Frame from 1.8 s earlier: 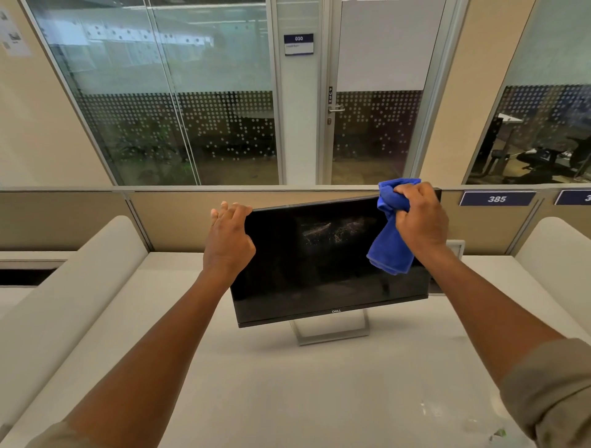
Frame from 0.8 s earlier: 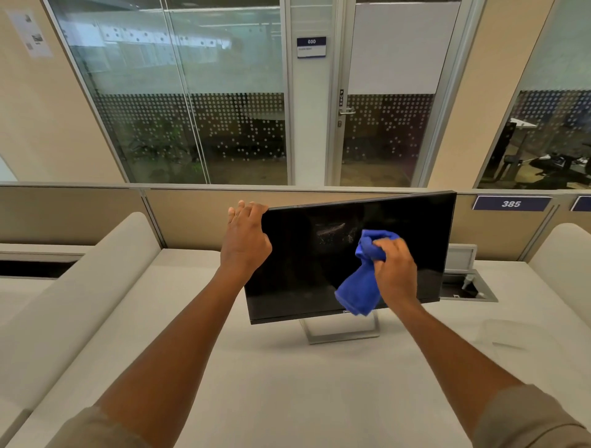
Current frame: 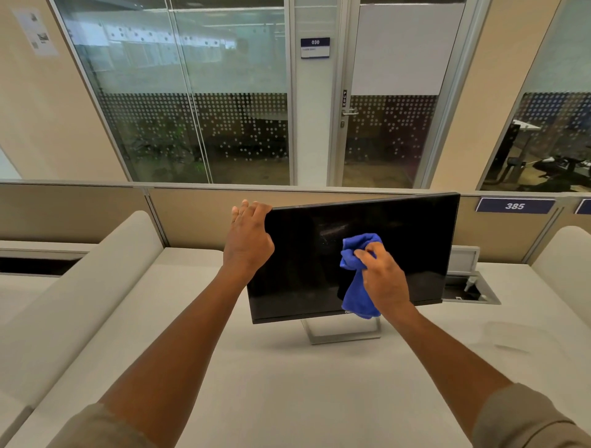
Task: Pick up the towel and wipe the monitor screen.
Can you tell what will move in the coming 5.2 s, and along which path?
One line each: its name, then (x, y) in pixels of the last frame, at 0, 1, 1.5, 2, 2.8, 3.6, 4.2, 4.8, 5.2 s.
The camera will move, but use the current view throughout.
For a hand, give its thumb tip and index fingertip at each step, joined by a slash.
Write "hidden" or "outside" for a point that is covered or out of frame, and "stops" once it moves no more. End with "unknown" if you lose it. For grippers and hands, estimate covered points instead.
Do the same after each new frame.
blue towel: (358, 275) (300, 278) (354, 266) (375, 248) (313, 300) (389, 236) (366, 250) (369, 245) (293, 251)
left hand: (260, 232)/(270, 209) (257, 235)/(268, 210) (259, 232)/(271, 209) (254, 232)/(271, 209) (250, 235)/(269, 211) (254, 237)/(272, 210) (257, 234)/(271, 208) (246, 235)/(267, 202) (249, 229)/(264, 202)
right hand: (365, 266)/(361, 256) (302, 279)/(294, 253) (367, 261)/(360, 238) (378, 233)/(380, 217) (319, 306)/(310, 303) (412, 226)/(411, 215) (356, 278)/(370, 239) (373, 253)/(383, 229) (293, 262)/(296, 235)

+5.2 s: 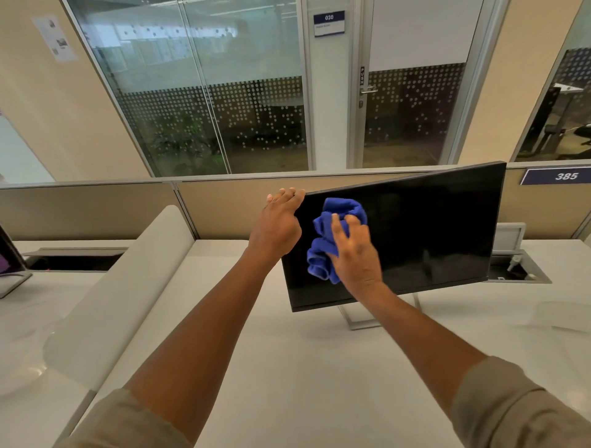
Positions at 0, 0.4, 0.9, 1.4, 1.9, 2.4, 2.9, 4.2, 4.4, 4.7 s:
blue towel: (331, 236) (311, 245) (295, 229) (308, 244) (392, 217) (483, 216) (456, 274) (331, 294) (399, 267) (423, 231)
left hand: (286, 215)/(298, 187) (275, 214)/(288, 188) (266, 217)/(272, 193) (279, 222)/(283, 189) (296, 216)/(299, 192) (292, 219)/(298, 197) (291, 220)/(298, 195) (288, 224)/(295, 202) stops
right hand: (331, 247)/(333, 220) (322, 249)/(317, 222) (302, 238)/(294, 211) (316, 253)/(307, 228) (409, 223)/(397, 199) (495, 223)/(496, 201) (458, 279)/(479, 271) (344, 288)/(361, 297) (406, 258)/(433, 263) (423, 227)/(449, 222)

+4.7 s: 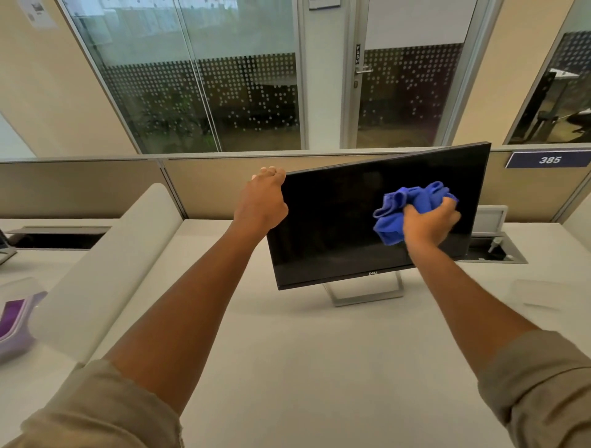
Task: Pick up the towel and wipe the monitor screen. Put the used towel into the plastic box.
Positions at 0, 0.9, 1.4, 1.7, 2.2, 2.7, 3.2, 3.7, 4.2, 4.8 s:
blue towel: (406, 210) (391, 219) (434, 215) (375, 221) (297, 232) (345, 261) (432, 263) (430, 278) (395, 309) (421, 325)
left hand: (273, 201)/(282, 177) (270, 200)/(281, 174) (271, 201)/(282, 174) (272, 202)/(283, 174) (275, 203)/(281, 173) (273, 201)/(281, 168) (280, 209)/(282, 168) (350, 246)/(340, 211) (395, 323)/(390, 309) (413, 329)/(418, 313)
right hand: (406, 206)/(432, 201) (407, 230)/(402, 208) (431, 220)/(444, 206) (367, 223)/(382, 210) (299, 241)/(295, 223) (364, 279)/(347, 265) (432, 272)/(429, 256) (429, 278)/(434, 263) (397, 310)/(408, 290) (458, 304)/(443, 306)

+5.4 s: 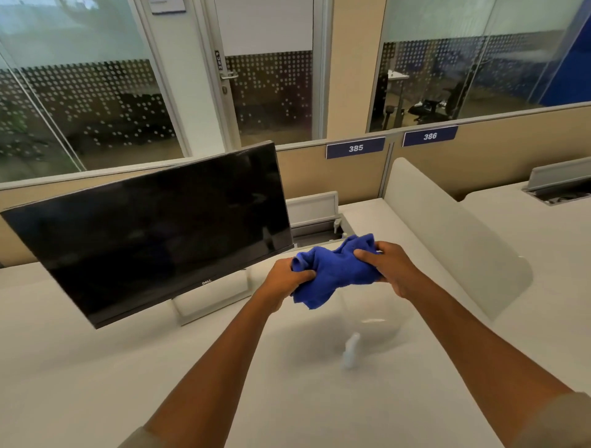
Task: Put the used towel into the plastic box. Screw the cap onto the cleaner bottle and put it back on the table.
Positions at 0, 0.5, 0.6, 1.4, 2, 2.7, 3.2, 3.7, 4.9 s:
blue towel: (332, 270) (367, 256) (367, 261) (366, 264) (368, 266) (367, 283) stops
small cleaner spray bottle: (351, 351) (351, 351) (351, 351) (351, 351) (351, 351) (351, 351) (351, 351) (353, 354) (330, 319)
clear bottle cap: (331, 348) (331, 348) (331, 348) (331, 348) (331, 348) (331, 348) (331, 348) (333, 349) (323, 298)
left hand: (316, 270)/(311, 267) (351, 259)/(346, 259) (353, 262)/(349, 262) (361, 272)/(365, 266) (358, 274)/(362, 276) (328, 286)/(332, 283) (319, 340)/(322, 337) (331, 349)/(335, 340) (324, 300)/(329, 285)
right hand: (355, 250)/(363, 248) (379, 253)/(388, 244) (382, 257)/(386, 251) (380, 264)/(372, 258) (370, 274)/(373, 275) (375, 286)/(371, 281) (377, 351)/(378, 341) (341, 365)/(355, 344) (321, 329)/(331, 311)

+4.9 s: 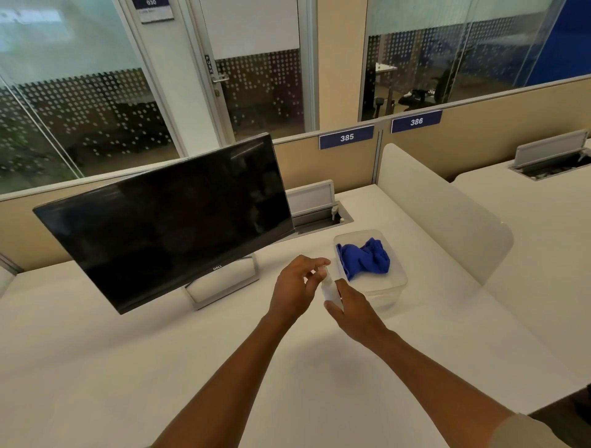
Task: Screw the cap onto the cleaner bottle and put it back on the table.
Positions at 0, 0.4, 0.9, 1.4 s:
small cleaner spray bottle: (331, 289) (331, 272) (343, 273) (379, 260)
clear bottle cap: (323, 270) (329, 254) (340, 252) (379, 242)
left hand: (325, 270)/(327, 258) (342, 277)/(327, 243) (355, 272)/(333, 237) (384, 264)/(376, 248)
right hand: (323, 298)/(332, 283) (324, 285)/(329, 278) (348, 282)/(348, 269) (377, 242)/(376, 236)

